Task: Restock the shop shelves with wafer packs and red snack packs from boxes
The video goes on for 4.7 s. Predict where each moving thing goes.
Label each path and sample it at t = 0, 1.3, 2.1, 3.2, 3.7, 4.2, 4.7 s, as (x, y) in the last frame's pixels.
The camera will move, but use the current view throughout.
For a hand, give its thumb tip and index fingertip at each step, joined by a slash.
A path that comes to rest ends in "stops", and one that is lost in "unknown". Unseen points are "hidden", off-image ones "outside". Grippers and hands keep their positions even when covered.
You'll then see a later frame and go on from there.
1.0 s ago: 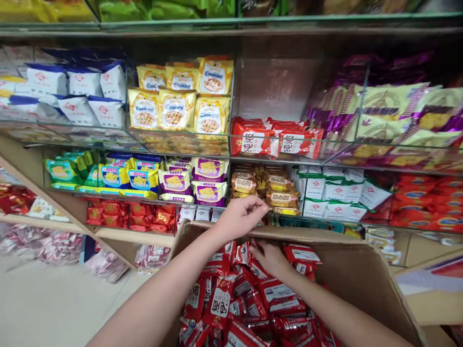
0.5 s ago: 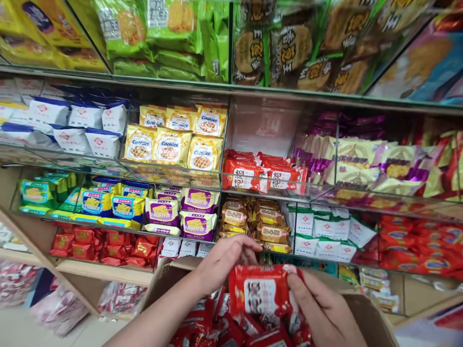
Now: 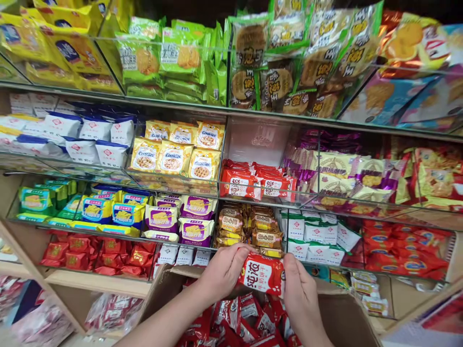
red snack pack: (262, 275) (274, 178) hidden hidden hidden hidden hidden
red snack pack: hidden hidden outside (257, 270) (282, 187) (277, 178) hidden
left hand: (247, 247)/(259, 253) (246, 247)/(253, 261) (253, 244)/(259, 257) (240, 240)/(250, 249) (241, 246)/(252, 254) (243, 248)/(251, 261) (244, 244)/(254, 257)
right hand: (286, 255)/(276, 267) (280, 198)/(280, 184) outside (268, 267)/(266, 260) (290, 183)/(291, 178) (290, 190)/(290, 191) (280, 213)/(286, 222)

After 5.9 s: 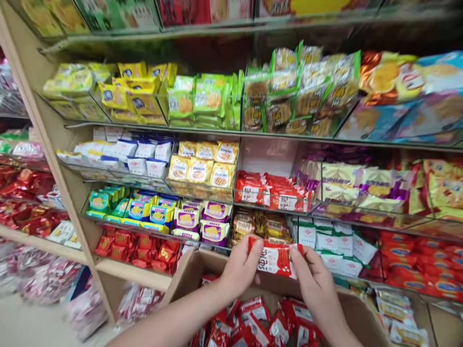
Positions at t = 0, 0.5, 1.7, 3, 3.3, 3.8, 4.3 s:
red snack pack: (273, 259) (276, 173) (252, 167) (252, 167) (252, 167) (252, 167) hidden
red snack pack: hidden hidden hidden (267, 252) (262, 252) (276, 231) (254, 163)
left hand: (258, 241)/(263, 248) (233, 215)/(239, 223) (232, 238)/(231, 245) (255, 225)/(257, 238) (255, 230)/(254, 241) (238, 221)/(248, 230) (256, 245)/(258, 257)
right hand: (292, 253)/(290, 260) (282, 173)/(282, 167) (244, 184)/(243, 186) (284, 238)/(284, 257) (277, 237)/(274, 243) (287, 234)/(292, 226) (258, 164)/(259, 159)

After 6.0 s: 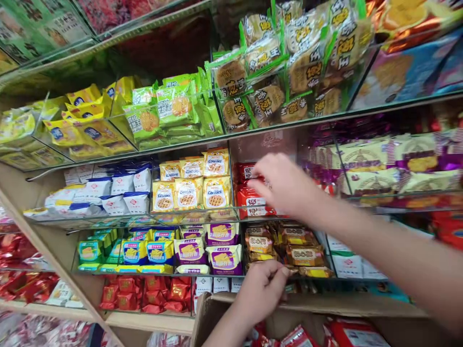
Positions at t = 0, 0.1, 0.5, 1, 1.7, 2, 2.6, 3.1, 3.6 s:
red snack pack: hidden hidden hidden outside (293, 291) (309, 267) (279, 263) (283, 268) (307, 207)
left hand: (288, 269)/(290, 292) (287, 270)/(288, 292) (290, 274)/(292, 294) (262, 257)/(286, 274) (269, 255)/(275, 265) (267, 252)/(273, 259) (274, 260)/(266, 240) (271, 260)/(272, 253) (259, 251)/(269, 252)
right hand: (253, 190)/(255, 186) (265, 234)/(261, 231) unknown

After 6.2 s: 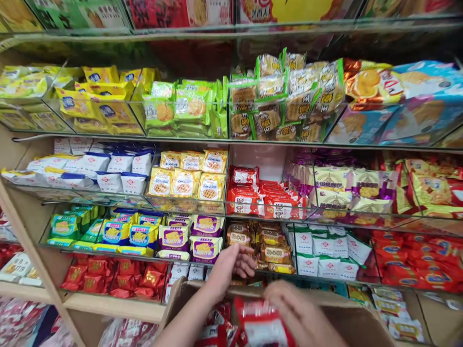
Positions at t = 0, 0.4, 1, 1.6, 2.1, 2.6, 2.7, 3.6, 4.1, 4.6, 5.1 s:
red snack pack: hidden (261, 269) (272, 254) (261, 262) (282, 211) (246, 179) stops
red snack pack: hidden hidden hidden hidden hidden hidden hidden hidden (260, 345) outside (265, 279)
left hand: (241, 244)/(253, 255) (248, 246)/(249, 257) (245, 244)/(250, 245) (255, 259)/(252, 243) (241, 247)/(251, 251) (258, 265)/(258, 266) (259, 267)/(259, 267) (262, 271)/(263, 274) (263, 268)/(263, 267) (262, 266)/(262, 264) (256, 263)/(266, 268)

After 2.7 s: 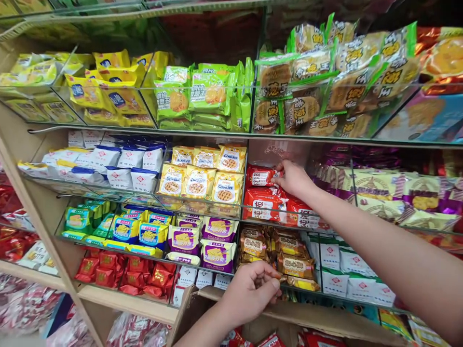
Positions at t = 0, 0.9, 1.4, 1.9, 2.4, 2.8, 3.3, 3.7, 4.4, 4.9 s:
red snack pack: hidden hidden outside outside (289, 299) (288, 300) (291, 301) (282, 279) (284, 285) (286, 170)
left hand: (282, 282)/(280, 282) (284, 287)/(285, 290) (284, 283)/(284, 282) (285, 281)/(283, 278) (281, 280)/(289, 284) (283, 277)/(288, 279) (280, 275)/(280, 295) (274, 270)/(272, 249) (286, 295)/(290, 280) (284, 286)/(279, 274)
right hand: (272, 181)/(275, 170) (276, 177)/(277, 170) outside outside (312, 311)/(311, 291) (317, 302)/(309, 293) (322, 305)/(312, 299) (301, 327)/(291, 314) (291, 309)/(288, 286) (295, 180)/(292, 173)

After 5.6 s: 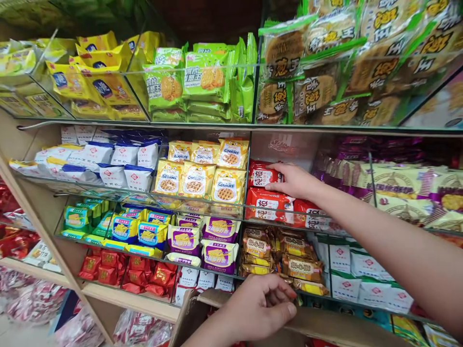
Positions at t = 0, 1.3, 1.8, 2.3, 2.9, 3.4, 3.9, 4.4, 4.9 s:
red snack pack: hidden hidden hidden outside (294, 314) (287, 292) (295, 292) (287, 167) (269, 179)
left hand: (297, 311)/(298, 306) (288, 295)/(287, 292) (288, 290)/(283, 287) (268, 270)/(292, 295) (275, 268)/(275, 288) (287, 286)/(282, 264) (293, 302)/(279, 256) (282, 280)/(275, 268) (287, 284)/(282, 282)

